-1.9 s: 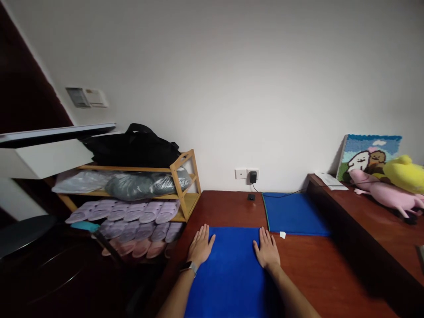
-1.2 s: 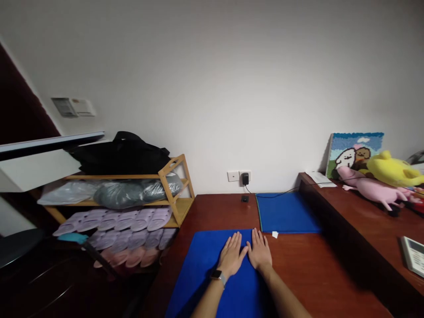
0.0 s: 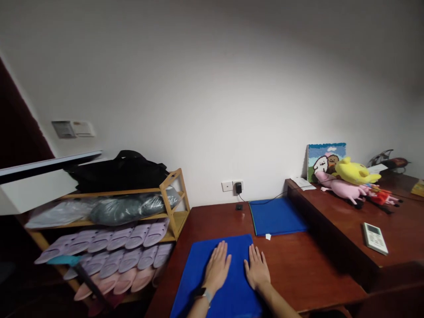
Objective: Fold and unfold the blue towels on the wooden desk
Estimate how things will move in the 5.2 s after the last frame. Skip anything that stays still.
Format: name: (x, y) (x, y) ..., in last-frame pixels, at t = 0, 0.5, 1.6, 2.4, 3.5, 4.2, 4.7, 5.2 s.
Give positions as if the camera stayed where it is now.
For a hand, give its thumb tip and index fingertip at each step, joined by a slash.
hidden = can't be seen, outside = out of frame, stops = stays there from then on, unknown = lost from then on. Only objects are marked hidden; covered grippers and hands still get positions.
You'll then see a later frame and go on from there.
left hand: (230, 256)/(227, 244) (210, 272)/(205, 259) (245, 272)/(241, 256) (196, 284)/(190, 269) (237, 289)/(233, 269) (197, 305)/(192, 283) (240, 295)/(239, 272) (215, 314)/(214, 287)
right hand: (246, 260)/(250, 247) (246, 261)/(250, 248) (247, 273)/(251, 257) (246, 269)/(250, 254) (249, 283)/(252, 265) (250, 295)/(253, 275) stops

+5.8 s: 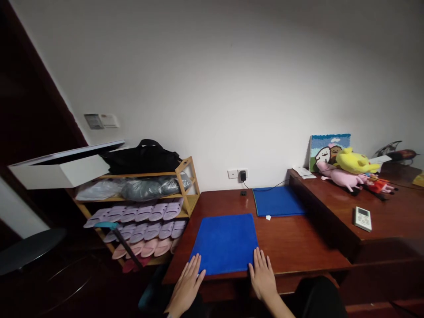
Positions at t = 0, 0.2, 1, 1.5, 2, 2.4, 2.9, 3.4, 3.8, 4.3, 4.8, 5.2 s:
left hand: (203, 273)/(202, 255) (203, 272)/(202, 254) (214, 272)/(214, 254) (201, 274)/(201, 256) (221, 255)/(220, 240) (248, 251)/(247, 239) (205, 252)/(201, 242) (206, 254)/(201, 242) (239, 243)/(235, 230) (218, 241)/(213, 232) (211, 243)/(204, 235) (209, 245)/(204, 235)
right hand: (250, 264)/(253, 250) (250, 265)/(253, 251) (247, 267)/(253, 251) (246, 255)/(253, 241) (245, 252)/(252, 239) (247, 254)/(250, 241) (247, 251)/(253, 239) (247, 240)/(253, 229) (247, 240)/(251, 229) (247, 240)/(251, 229) (247, 232)/(250, 224) (246, 231)/(250, 222)

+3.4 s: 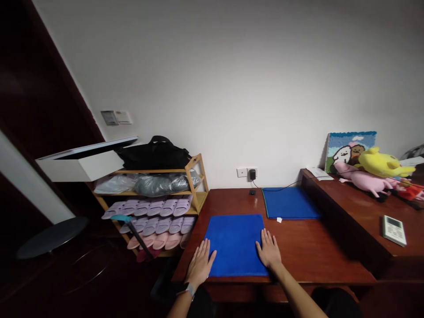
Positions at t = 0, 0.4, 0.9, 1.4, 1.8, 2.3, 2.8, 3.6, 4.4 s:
left hand: (214, 253)/(210, 240) (248, 245)/(245, 231) (227, 241)/(222, 231) (219, 242)/(212, 233) (218, 244)/(212, 233) (258, 235)/(255, 224) (219, 236)/(215, 227) (219, 237)/(215, 227) (242, 223)/(240, 216)
right hand: (257, 242)/(262, 230) (257, 242)/(261, 230) (257, 241)/(261, 230) (256, 233)/(260, 224) (255, 232)/(260, 223) (256, 233)/(258, 224) (255, 232)/(260, 223) (253, 223)/(258, 216) (254, 224)/(258, 217)

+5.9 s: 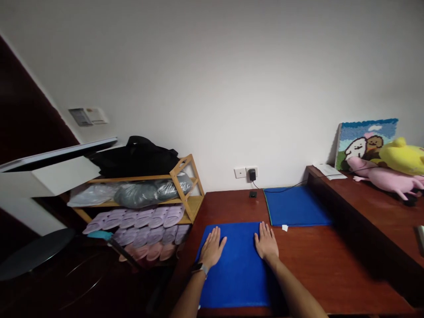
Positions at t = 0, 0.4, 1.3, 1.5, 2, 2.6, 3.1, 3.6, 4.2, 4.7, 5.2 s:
left hand: (225, 238)/(220, 228) (215, 240)/(210, 230) (217, 255)/(211, 241) (215, 257)/(208, 243) (216, 254)/(210, 241) (262, 265)/(257, 248) (211, 275)/(207, 257) (212, 274)/(206, 258) (265, 280)/(261, 259) (212, 285)/(206, 265) (213, 284)/(206, 264)
right hand: (256, 234)/(261, 223) (256, 234)/(261, 224) (256, 234)/(261, 224) (256, 235)/(261, 224) (258, 261)/(262, 246) (259, 262)/(260, 246) (259, 262)/(263, 245) (261, 280)/(264, 261) (260, 282)/(260, 261) (261, 281)/(264, 261) (264, 295)/(266, 273)

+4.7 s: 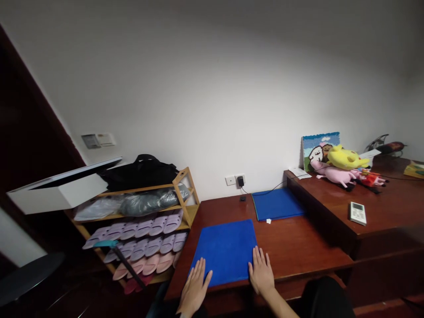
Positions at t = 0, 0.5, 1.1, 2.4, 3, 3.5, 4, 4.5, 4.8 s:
left hand: (210, 273)/(204, 259) (211, 272)/(204, 259) (247, 278)/(246, 259) (218, 294)/(215, 273) (251, 277)/(252, 257) (218, 287)/(215, 269) (219, 289)/(219, 270) (223, 281)/(222, 262) (256, 254)/(252, 243)
right hand: (250, 262)/(253, 248) (252, 272)/(254, 257) (252, 271)/(253, 256) (251, 270)/(253, 255) (251, 272)/(251, 256) (252, 270)/(254, 255) (252, 256)/(254, 246) (250, 252)/(252, 241) (251, 259)/(250, 245)

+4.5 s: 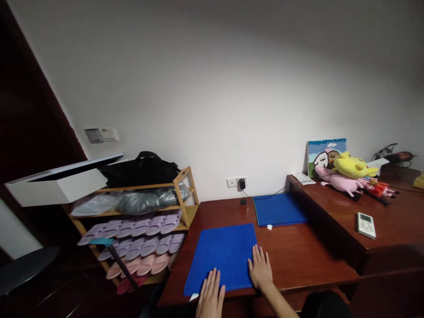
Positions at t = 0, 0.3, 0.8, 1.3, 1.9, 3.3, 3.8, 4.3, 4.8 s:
left hand: (221, 288)/(220, 268) (256, 262)/(252, 249) (208, 267)/(203, 257) (208, 270)/(202, 259) (242, 253)/(239, 240) (203, 259)/(201, 248) (201, 258)/(201, 249) (250, 239)/(249, 231) (213, 240)/(207, 233)
right hand: (249, 259)/(252, 247) (251, 266)/(250, 251) (251, 261)/(253, 248) (250, 244)/(254, 235) (251, 244)/(254, 234) (251, 237)/(252, 227) (250, 233)/(253, 225) stops

